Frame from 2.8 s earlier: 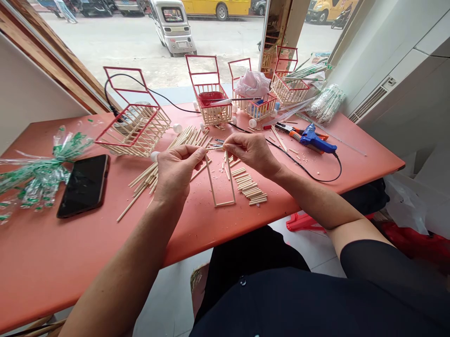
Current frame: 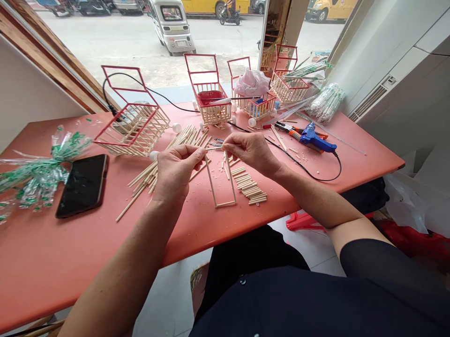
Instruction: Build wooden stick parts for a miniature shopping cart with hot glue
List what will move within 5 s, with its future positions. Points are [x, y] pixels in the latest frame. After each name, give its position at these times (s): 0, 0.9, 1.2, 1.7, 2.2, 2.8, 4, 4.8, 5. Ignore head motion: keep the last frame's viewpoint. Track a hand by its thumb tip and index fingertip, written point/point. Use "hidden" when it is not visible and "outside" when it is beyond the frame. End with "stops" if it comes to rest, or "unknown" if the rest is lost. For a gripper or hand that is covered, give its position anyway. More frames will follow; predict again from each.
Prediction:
rectangular wooden stick frame: [220, 177] [220, 178] [220, 178] [220, 178] [221, 178] [222, 177] [239, 194] [238, 192] [237, 190]
left hand: [206, 151]/[205, 154] [207, 152]/[206, 154] [208, 153]/[205, 156] [207, 151]/[206, 155] [207, 152]/[205, 155] [206, 147]/[206, 157] [226, 171]/[225, 172] [229, 171]/[223, 166] [230, 170]/[222, 163]
right hand: [222, 145]/[226, 153] [221, 145]/[225, 154] [221, 145]/[225, 154] [222, 145]/[225, 154] [222, 145]/[225, 154] [222, 144]/[226, 153] [224, 166]/[229, 173] [225, 163]/[230, 167] [231, 175]/[238, 179]

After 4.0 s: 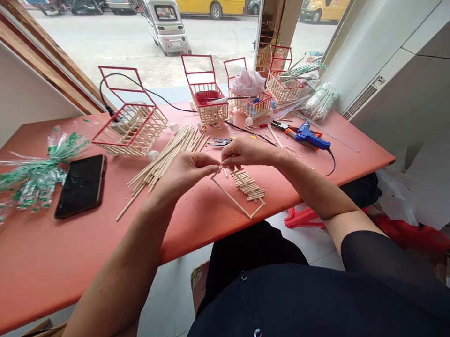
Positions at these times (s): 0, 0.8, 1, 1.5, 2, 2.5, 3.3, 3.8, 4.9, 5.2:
rectangular wooden stick frame: [238, 191] [236, 189] [236, 187] [231, 179] [231, 175] [228, 165] [223, 168] [224, 168] [219, 165] [220, 165]
blue hot glue gun: [307, 136] [307, 136] [307, 136] [307, 136] [307, 136] [302, 136] [307, 134] [310, 134] [271, 140] [259, 133]
left hand: [224, 169]/[223, 170] [227, 169]/[221, 164] [229, 167]/[221, 161] [219, 151]/[214, 152] [226, 151]/[217, 153] [220, 148]/[219, 150] [223, 150]/[212, 146] [224, 149]/[214, 146] [220, 144]/[214, 144] [220, 145]/[212, 147]
right hand: [223, 165]/[227, 171] [224, 161]/[229, 165] [229, 172]/[236, 177] [225, 168]/[232, 172] [207, 162]/[223, 166] [286, 138]/[285, 131] [310, 141]/[316, 134] [312, 142]/[313, 133] [269, 155]/[257, 162] [258, 148]/[248, 157]

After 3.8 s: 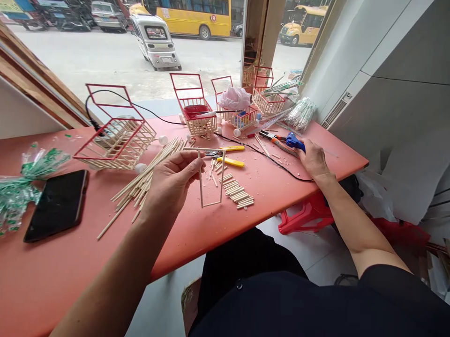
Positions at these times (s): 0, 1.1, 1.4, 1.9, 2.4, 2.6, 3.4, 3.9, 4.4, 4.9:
rectangular wooden stick frame: [212, 177] [206, 174] [208, 174] [208, 173] [207, 170] [204, 168] [199, 168] stops
blue hot glue gun: [293, 141] [253, 149] [241, 144] [227, 137] [238, 138] [239, 137] [229, 140] [231, 140] [245, 136] [232, 139]
left hand: [211, 159]/[202, 157] [207, 155]/[202, 155] [207, 155]/[199, 157] [208, 156]/[201, 161] [204, 152]/[197, 154] [203, 152]/[194, 154] [194, 153]/[184, 150] [190, 144]/[188, 157] [188, 154]/[186, 154] [187, 157]/[180, 149]
right hand: [296, 149]/[296, 141] [252, 163]/[243, 170] [242, 158]/[235, 165] [228, 153]/[224, 163] [240, 152]/[233, 160] [240, 151]/[233, 159] [230, 154]/[223, 158] [232, 153]/[226, 158] [243, 149]/[237, 155] [233, 152]/[231, 158]

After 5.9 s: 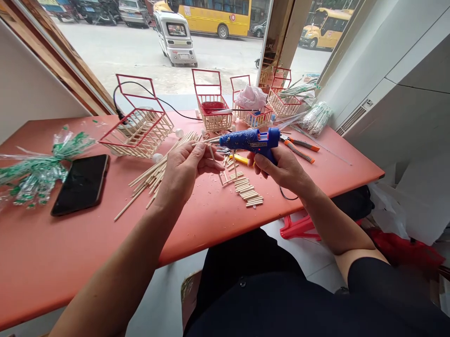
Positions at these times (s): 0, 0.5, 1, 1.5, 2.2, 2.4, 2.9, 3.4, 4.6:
blue hot glue gun: [252, 140] [254, 141] [253, 141] [252, 141] [252, 142] [252, 142] [254, 143] [257, 137] [308, 150]
right hand: [250, 154]/[251, 161] [252, 155]/[257, 167] [249, 155]/[263, 166] [249, 156]/[265, 167] [251, 157]/[263, 165] [250, 156]/[263, 166] [252, 157]/[265, 165] [263, 155]/[257, 129] [257, 151]/[255, 152]

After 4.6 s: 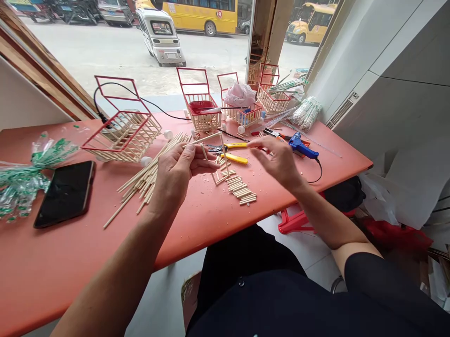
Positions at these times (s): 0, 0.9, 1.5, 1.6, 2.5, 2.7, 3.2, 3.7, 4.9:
rectangular wooden stick frame: [214, 157] [213, 151] [224, 156] stops
left hand: [200, 140]/[206, 153] [196, 144]/[205, 156] [212, 155]/[208, 148] [209, 155]/[207, 152] [208, 155]/[206, 155] stops
right hand: [248, 148]/[246, 149] [210, 159]/[216, 158] [232, 156]/[232, 150] [231, 157]/[230, 153] [223, 159]/[224, 164] stops

